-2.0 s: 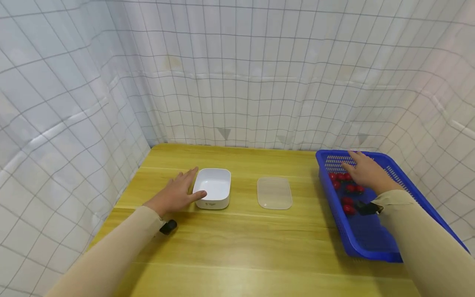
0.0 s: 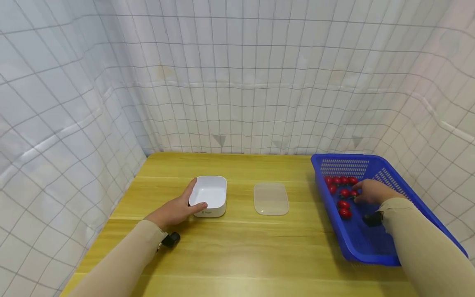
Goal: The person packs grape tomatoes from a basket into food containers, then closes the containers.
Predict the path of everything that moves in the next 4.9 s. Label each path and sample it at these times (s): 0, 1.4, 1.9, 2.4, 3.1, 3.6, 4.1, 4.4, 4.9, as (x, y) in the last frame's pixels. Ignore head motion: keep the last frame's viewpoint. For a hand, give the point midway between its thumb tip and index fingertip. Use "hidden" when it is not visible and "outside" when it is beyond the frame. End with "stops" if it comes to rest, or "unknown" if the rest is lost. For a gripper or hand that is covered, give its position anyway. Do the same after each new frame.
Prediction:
red grape tomato: (354, 194) (310, 155) (257, 159) (217, 177) (204, 185) (202, 187) (201, 189) (200, 198) (211, 188)
right hand: (348, 197) (299, 158) (247, 164) (209, 182) (195, 189) (193, 191) (192, 194) (190, 192) (202, 168)

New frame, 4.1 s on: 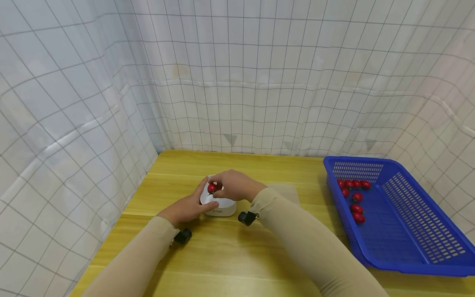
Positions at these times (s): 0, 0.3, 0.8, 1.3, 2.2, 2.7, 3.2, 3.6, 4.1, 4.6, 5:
red grape tomato: (212, 187) (211, 197) (222, 188) stops
red grape tomato: (366, 185) (366, 185) (366, 185) (366, 185) (366, 185) (366, 185) (371, 189) (371, 191) (370, 191) (371, 191) (375, 191)
right hand: (204, 192) (202, 190) (214, 167) (278, 145) (361, 179) (361, 189) (361, 192) (362, 194) (361, 194) (361, 194) (366, 194)

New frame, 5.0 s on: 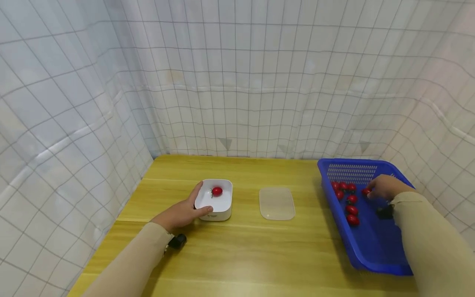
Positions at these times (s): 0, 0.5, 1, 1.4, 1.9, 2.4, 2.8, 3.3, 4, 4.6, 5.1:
red grape tomato: (367, 192) (369, 170) (329, 155) (285, 155) (252, 164) (224, 179) (213, 187) (210, 189) (211, 202) stops
right hand: (361, 195) (362, 173) (320, 157) (277, 156) (243, 165) (216, 182) (204, 189) (202, 190) (200, 190) (225, 159) (303, 152)

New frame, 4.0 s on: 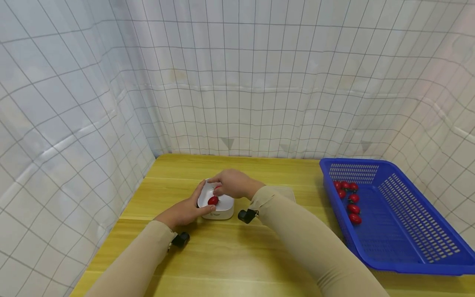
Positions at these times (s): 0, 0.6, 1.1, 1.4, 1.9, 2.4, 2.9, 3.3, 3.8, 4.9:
red grape tomato: (354, 199) (354, 199) (354, 199) (354, 199) (354, 199) (353, 198) (356, 199) (355, 200) (356, 199) (332, 162)
right hand: (202, 188) (228, 158) (305, 152) (338, 169) (348, 192) (345, 200) (348, 202) (348, 202) (348, 202) (321, 164)

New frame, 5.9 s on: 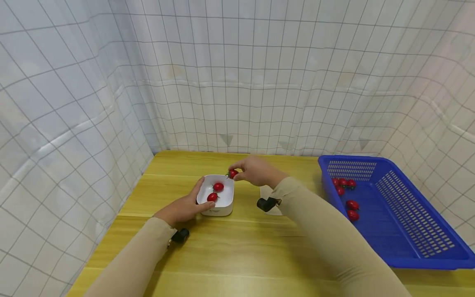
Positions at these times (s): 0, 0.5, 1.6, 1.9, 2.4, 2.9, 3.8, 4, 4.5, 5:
red grape tomato: (233, 174) (220, 179) (215, 185) (213, 187) (211, 195) stops
right hand: (223, 176) (210, 181) (205, 186) (204, 187) (203, 184) (234, 151) (339, 163) (345, 173) (343, 183) (343, 185)

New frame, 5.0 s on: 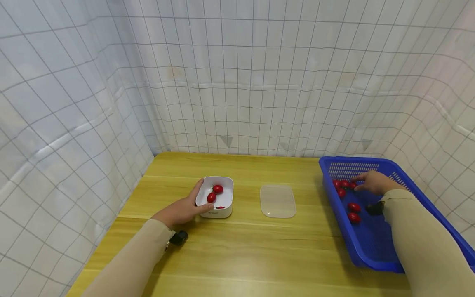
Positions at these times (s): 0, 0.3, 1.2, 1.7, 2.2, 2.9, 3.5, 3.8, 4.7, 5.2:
red grape tomato: (353, 186) (354, 186) (356, 188) (357, 189) (356, 190) (356, 189) (358, 182) (352, 166) (243, 168) (218, 181)

